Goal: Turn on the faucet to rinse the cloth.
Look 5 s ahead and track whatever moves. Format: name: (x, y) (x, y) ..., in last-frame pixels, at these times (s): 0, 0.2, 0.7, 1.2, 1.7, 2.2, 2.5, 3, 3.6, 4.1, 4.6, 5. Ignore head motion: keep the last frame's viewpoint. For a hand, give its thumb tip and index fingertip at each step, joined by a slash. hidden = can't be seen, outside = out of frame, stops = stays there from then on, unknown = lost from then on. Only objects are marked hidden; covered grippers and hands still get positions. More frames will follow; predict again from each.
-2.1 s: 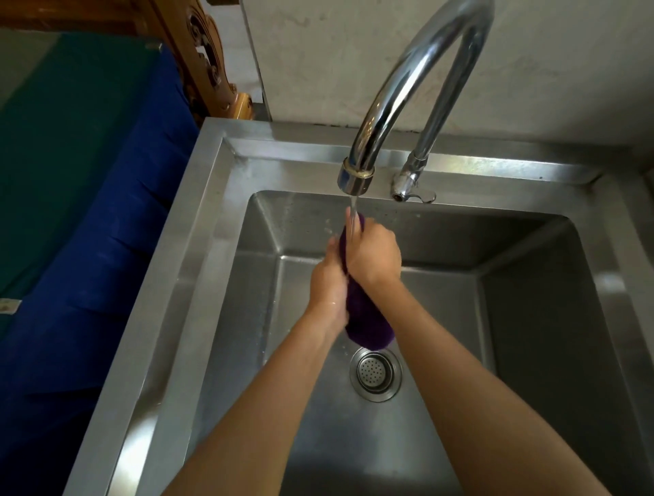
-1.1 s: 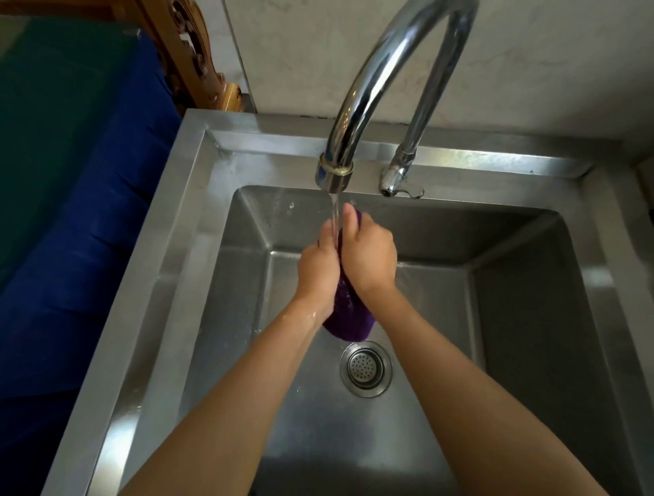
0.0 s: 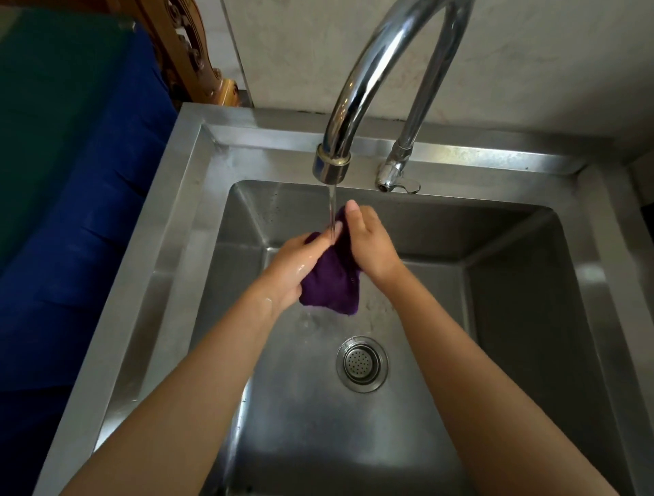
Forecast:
purple cloth: (332, 272) (347, 263) (329, 274) (320, 281) (317, 289) (329, 281) (321, 295) (337, 273) (341, 294) (331, 274) (343, 269) (340, 269)
left hand: (340, 222)/(349, 235) (336, 228)/(342, 227) (328, 237)/(334, 242) (313, 226)/(327, 241) (307, 226)/(337, 247) (318, 240)/(330, 254) (319, 251)/(330, 264) (313, 244)/(322, 253) (340, 266)/(353, 271) (324, 235)/(347, 253) (339, 245)/(351, 253) (326, 236)/(349, 248)
right hand: (349, 195)/(339, 228) (385, 233)/(340, 249) (328, 220)/(339, 240) (312, 224)/(326, 238) (306, 245)/(319, 249) (342, 234)/(342, 246) (313, 220)/(323, 238) (356, 244)/(349, 255) (340, 235)/(338, 251) (342, 265)/(335, 258) (429, 183)/(408, 198) (389, 166)/(388, 184)

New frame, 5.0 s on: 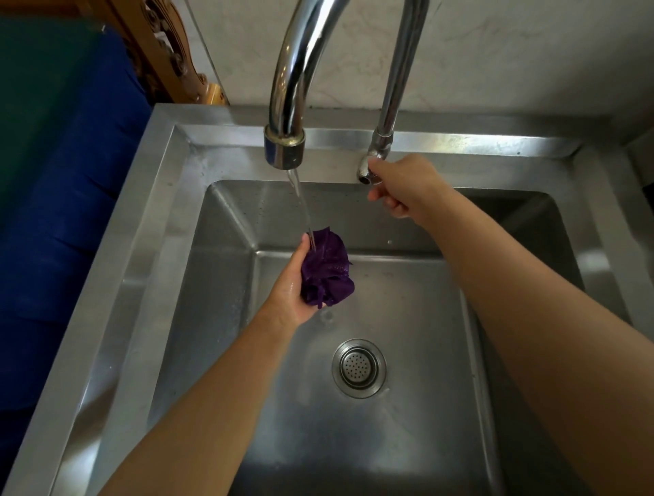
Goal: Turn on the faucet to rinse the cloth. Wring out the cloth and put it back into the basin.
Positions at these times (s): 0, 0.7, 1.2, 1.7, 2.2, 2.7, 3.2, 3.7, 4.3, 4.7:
purple cloth: (327, 269) (318, 271) (313, 277) (312, 284) (326, 273) (348, 282) (346, 303) (338, 327) (342, 317) (344, 307)
left hand: (309, 235)/(336, 246) (302, 240)/(326, 249) (296, 248)/(319, 252) (299, 251)/(323, 259) (326, 243)/(329, 241) (328, 251)/(331, 252) (317, 265)/(337, 266) (341, 299)/(350, 308) (329, 293)/(340, 312) (322, 288)/(329, 299)
right hand: (370, 156)/(371, 176) (364, 157)/(364, 158) (368, 161)/(371, 161) (368, 151)/(380, 181) (392, 204)/(380, 213) (369, 291)/(363, 279) (356, 281)/(348, 278) (332, 302)/(336, 295) (346, 284)/(347, 310) (349, 280)/(343, 283)

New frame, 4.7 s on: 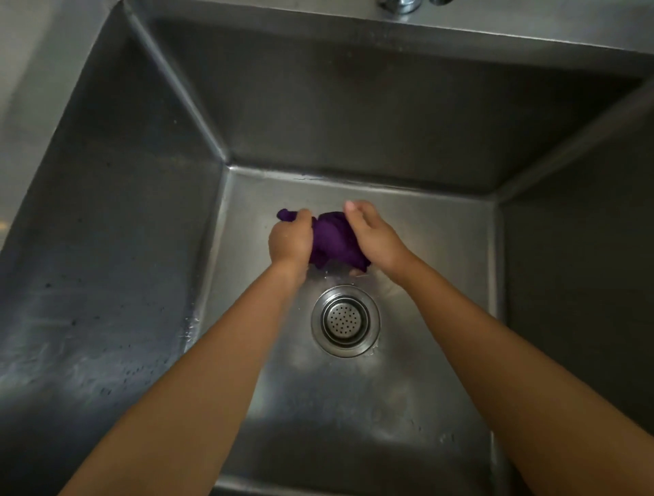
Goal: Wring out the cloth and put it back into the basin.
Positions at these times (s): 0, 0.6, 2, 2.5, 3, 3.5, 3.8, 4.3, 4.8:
purple cloth: (332, 240) (322, 241) (326, 255) (338, 252) (357, 225) (352, 208) (354, 237) (338, 220) (354, 254)
left hand: (305, 213)/(314, 227) (305, 217)/(318, 232) (306, 207)/(321, 245) (338, 194)/(339, 232) (348, 204)/(354, 185) (327, 170)/(364, 190) (333, 239)/(353, 174) (324, 210)/(329, 169) (365, 256)/(365, 205)
right hand: (342, 203)/(336, 210) (327, 207)/(331, 235) (329, 220)/(329, 257) (348, 208)/(347, 245) (363, 240)/(360, 214) (356, 242)/(373, 198) (364, 214)/(362, 212) (383, 222)/(370, 237) (363, 197)/(371, 176)

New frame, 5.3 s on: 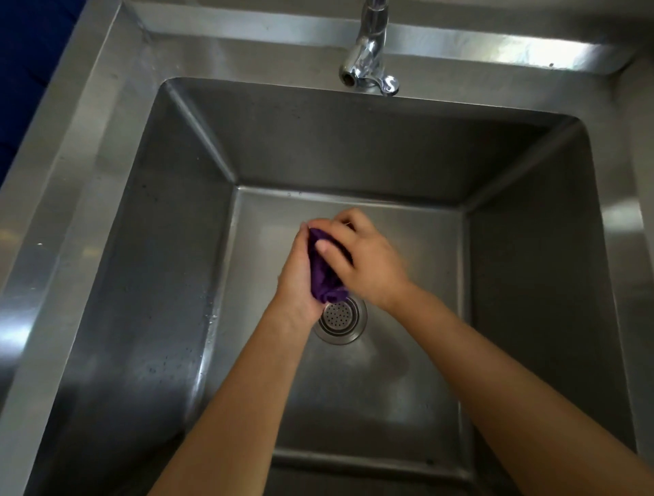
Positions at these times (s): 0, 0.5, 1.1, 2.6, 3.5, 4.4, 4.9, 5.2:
purple cloth: (325, 268) (331, 275) (332, 263) (343, 229) (377, 234) hidden hidden hidden
left hand: (312, 223)/(344, 235) (292, 219)/(330, 247) (313, 199)/(322, 240) (344, 170)/(332, 201) (362, 186)/(357, 216) unknown
right hand: (319, 238)/(308, 218) (326, 223)/(328, 239) (339, 218)/(332, 245) (357, 196)/(337, 222) (391, 192)/(381, 239) unknown

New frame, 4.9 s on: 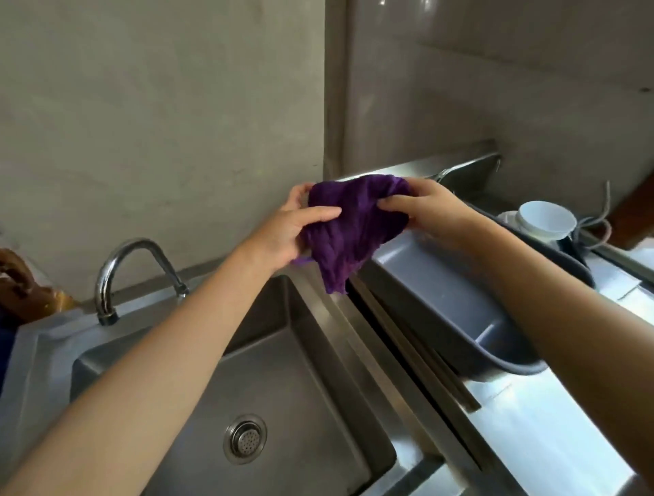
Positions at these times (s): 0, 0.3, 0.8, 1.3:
purple cloth: (350, 225) (427, 201) (487, 192) (469, 245)
left hand: (340, 214)/(329, 188) (405, 183)/(410, 176) (477, 170)/(489, 159) (449, 243)/(440, 213)
right hand: (375, 208)/(368, 197) (454, 160)/(444, 167) (533, 163)/(516, 165) (486, 219)/(482, 215)

